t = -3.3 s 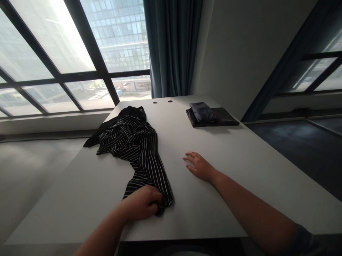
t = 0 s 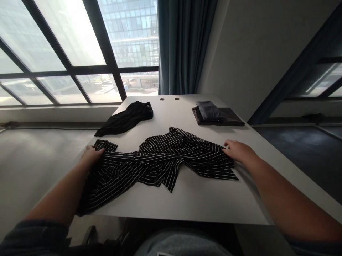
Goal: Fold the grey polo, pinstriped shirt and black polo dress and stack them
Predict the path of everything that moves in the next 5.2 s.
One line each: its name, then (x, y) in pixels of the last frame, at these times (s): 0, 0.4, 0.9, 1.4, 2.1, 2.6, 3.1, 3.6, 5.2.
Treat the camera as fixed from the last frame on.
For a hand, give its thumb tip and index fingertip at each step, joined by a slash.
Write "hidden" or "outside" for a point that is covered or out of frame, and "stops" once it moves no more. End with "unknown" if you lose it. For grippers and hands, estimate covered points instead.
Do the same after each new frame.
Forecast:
black pinstriped shirt: (159, 158) (157, 160) (164, 161) (163, 159) (162, 163) (163, 163) (158, 160) (160, 158) (166, 168)
left hand: (104, 147)/(92, 145) (153, 183)/(155, 177) (150, 168)/(150, 169) (146, 175)/(147, 172) (133, 173)/(134, 170) (94, 152)/(98, 147) (85, 153)/(88, 151) (174, 186)/(174, 164) (107, 93)/(105, 93)
right hand: (223, 151)/(223, 150) (206, 171)/(201, 163) (213, 163)/(205, 155) (182, 167)/(177, 166) (208, 163)/(200, 165) (227, 144)/(219, 140) (228, 133)/(224, 133) (190, 165)/(194, 169) (233, 76)/(231, 87)

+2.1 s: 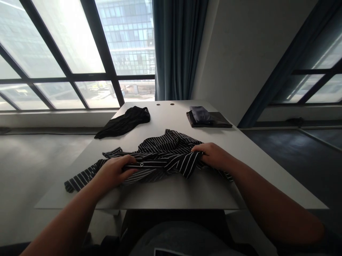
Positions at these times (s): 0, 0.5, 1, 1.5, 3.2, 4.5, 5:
black pinstriped shirt: (159, 156) (160, 157) (156, 155) (157, 152) (162, 162) (165, 169) (164, 161)
left hand: (134, 165)/(134, 163) (99, 148)/(102, 145) (90, 150)/(92, 149) (169, 176)/(169, 158) (112, 98)/(110, 98) (146, 159)/(147, 150) (147, 142)/(147, 137)
right hand: (198, 156)/(191, 157) (212, 139)/(206, 137) (214, 131)/(211, 132) (183, 157)/(186, 160) (213, 85)/(214, 94) (198, 152)/(196, 145) (196, 140)/(193, 136)

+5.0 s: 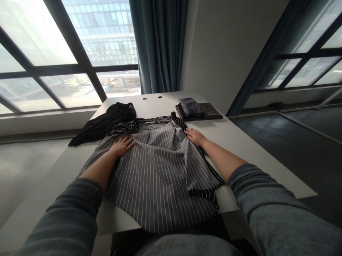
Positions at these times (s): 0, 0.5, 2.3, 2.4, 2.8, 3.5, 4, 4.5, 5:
black pinstriped shirt: (155, 162) (154, 160) (153, 172) (155, 171) (157, 167) (156, 167) (156, 165) (156, 164) (155, 160)
left hand: (133, 144)/(133, 138) (128, 142)/(128, 137) (89, 177)/(89, 170) (123, 189)/(128, 178) (163, 232)/(167, 214) (146, 191)/(147, 176) (145, 186)/(145, 172) (145, 178)/(146, 172) (155, 185)/(157, 184)

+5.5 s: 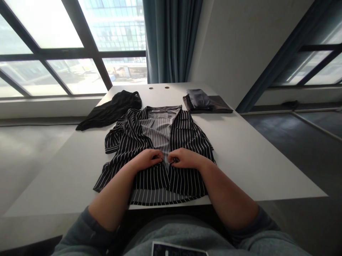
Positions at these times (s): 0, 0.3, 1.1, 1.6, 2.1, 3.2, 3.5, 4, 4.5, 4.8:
left hand: (161, 161)/(162, 161) (161, 158)/(161, 159) (162, 154)/(158, 154) (164, 154)/(160, 153) (165, 156)/(162, 154) stops
right hand: (174, 164)/(170, 165) (173, 163)/(170, 165) (167, 159)/(165, 161) (166, 156)/(165, 155) (166, 156)/(164, 155) (166, 155)/(165, 155) (166, 155)/(167, 156) (166, 154)/(168, 156) (165, 152)/(167, 156) (165, 154)/(166, 153)

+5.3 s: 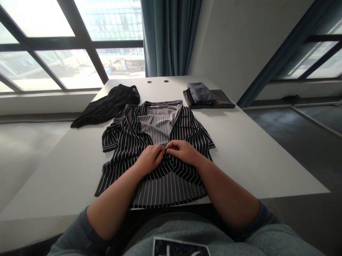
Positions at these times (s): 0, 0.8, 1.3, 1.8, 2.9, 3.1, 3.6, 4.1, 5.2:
black pinstriped shirt: (159, 141) (160, 140) (160, 140) (159, 140) (159, 139) (160, 141) (160, 148) (160, 156) (161, 155)
left hand: (163, 152)/(164, 154) (165, 152)/(165, 155) (163, 152)/(163, 155) (163, 150)/(163, 153) (162, 150)/(163, 151) (159, 150)/(159, 151) (158, 177)/(158, 174) (145, 221)/(148, 226) (157, 179)/(156, 183)
right hand: (166, 151)/(166, 151) (169, 151)/(169, 152) (166, 151)/(169, 149) (167, 152)/(166, 151) (171, 153)/(167, 153) (171, 159)/(172, 158) (178, 173)/(179, 175) (194, 206)/(193, 209) (177, 208)/(179, 210)

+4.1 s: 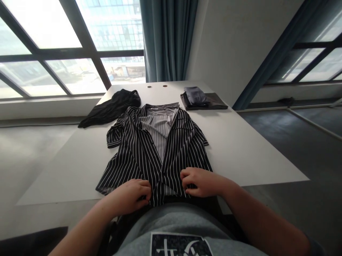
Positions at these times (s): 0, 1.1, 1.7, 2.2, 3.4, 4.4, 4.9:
left hand: (146, 202)/(148, 206) (156, 169)/(155, 174) (155, 158)/(156, 158) (156, 155)/(158, 155) (159, 152)/(158, 153) stops
right hand: (188, 191)/(187, 193) (173, 193)/(175, 194) (166, 154)/(165, 156) (165, 153)/(162, 155) (161, 152)/(159, 152) stops

